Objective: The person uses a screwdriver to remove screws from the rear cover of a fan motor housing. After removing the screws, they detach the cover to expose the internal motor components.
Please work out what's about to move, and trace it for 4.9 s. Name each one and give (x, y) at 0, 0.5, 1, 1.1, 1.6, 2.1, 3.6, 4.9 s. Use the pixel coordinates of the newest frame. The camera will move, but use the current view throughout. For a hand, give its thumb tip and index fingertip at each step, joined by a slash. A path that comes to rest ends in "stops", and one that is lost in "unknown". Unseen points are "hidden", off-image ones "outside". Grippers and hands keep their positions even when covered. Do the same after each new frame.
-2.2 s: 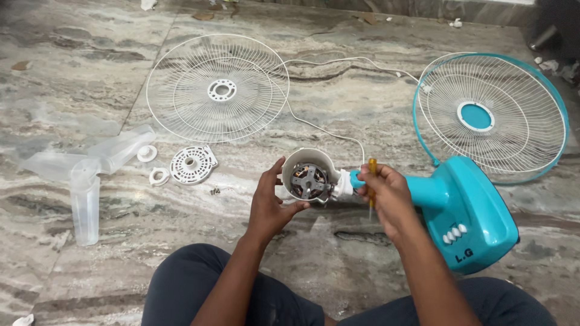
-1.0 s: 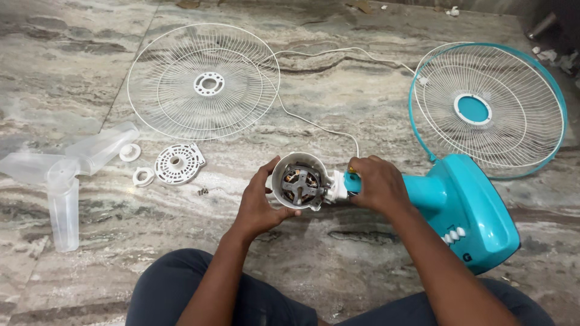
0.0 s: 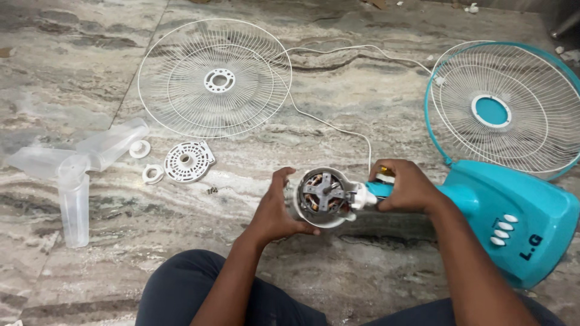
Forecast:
white motor housing cover: (319, 197) (315, 188) (312, 186) (313, 186) (311, 187) stops
left hand: (319, 234)/(291, 165) (313, 222)/(287, 161) (302, 221)/(288, 168) (302, 221)/(289, 168) (299, 220)/(286, 168) (301, 200)/(270, 165) (295, 193)/(275, 166) (301, 205)/(269, 161)
right hand: (381, 205)/(375, 182) (383, 206)/(378, 181) (382, 205)/(379, 177) (380, 206)/(378, 178) (373, 204)/(371, 178) (369, 203)/(367, 178) (373, 203)/(369, 175) (374, 202)/(371, 174)

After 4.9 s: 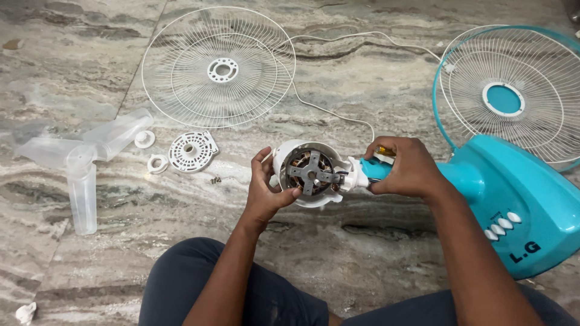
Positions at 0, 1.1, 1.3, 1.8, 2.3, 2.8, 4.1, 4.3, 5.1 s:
teal table fan body with motor: (460, 180) (439, 161) (438, 163) (440, 154) (433, 155) (442, 161) (454, 179) (458, 178) (465, 179)
yellow-handled screwdriver: (384, 150) (372, 154) (374, 154) (379, 156) (380, 156) (379, 154) (380, 157) (382, 156) (384, 155)
left hand: (299, 191)/(269, 148) (313, 208)/(268, 136) (308, 207)/(265, 134) (300, 207)/(264, 130) (294, 210)/(258, 129) (298, 209)/(258, 136) (297, 192)/(274, 140) (297, 193)/(276, 141) (298, 194)/(282, 148)
right hand: (374, 187)/(371, 160) (363, 185)/(365, 158) (367, 186)/(370, 159) (372, 184)/(375, 160) (367, 187)/(376, 160) (372, 181)/(377, 157) (374, 201)/(379, 166) (375, 202)/(380, 167) (376, 197)/(382, 163)

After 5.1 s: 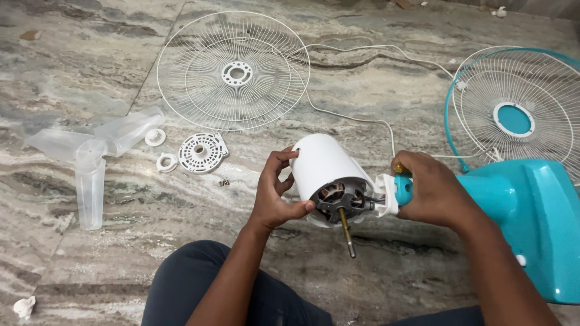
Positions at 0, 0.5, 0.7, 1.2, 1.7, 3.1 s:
teal table fan body with motor: (483, 197) (486, 198) (486, 198) (474, 201) stops
white motor housing cover: (327, 175) (327, 175) (327, 175) (319, 178) (315, 172) (250, 133)
yellow-handled screwdriver: (400, 168) (398, 170) (399, 169) (391, 171) (387, 169) (401, 166)
left hand: (313, 202)/(298, 155) (313, 201)/(292, 145) (309, 199)/(289, 142) (303, 178)/(292, 147) (307, 176)/(284, 151) (224, 149)/(213, 146)
right hand: (389, 210)/(397, 176) (395, 210)/(395, 174) (391, 212)/(395, 175) (397, 216)/(388, 181) (393, 214)/(383, 179) (400, 212)/(392, 179)

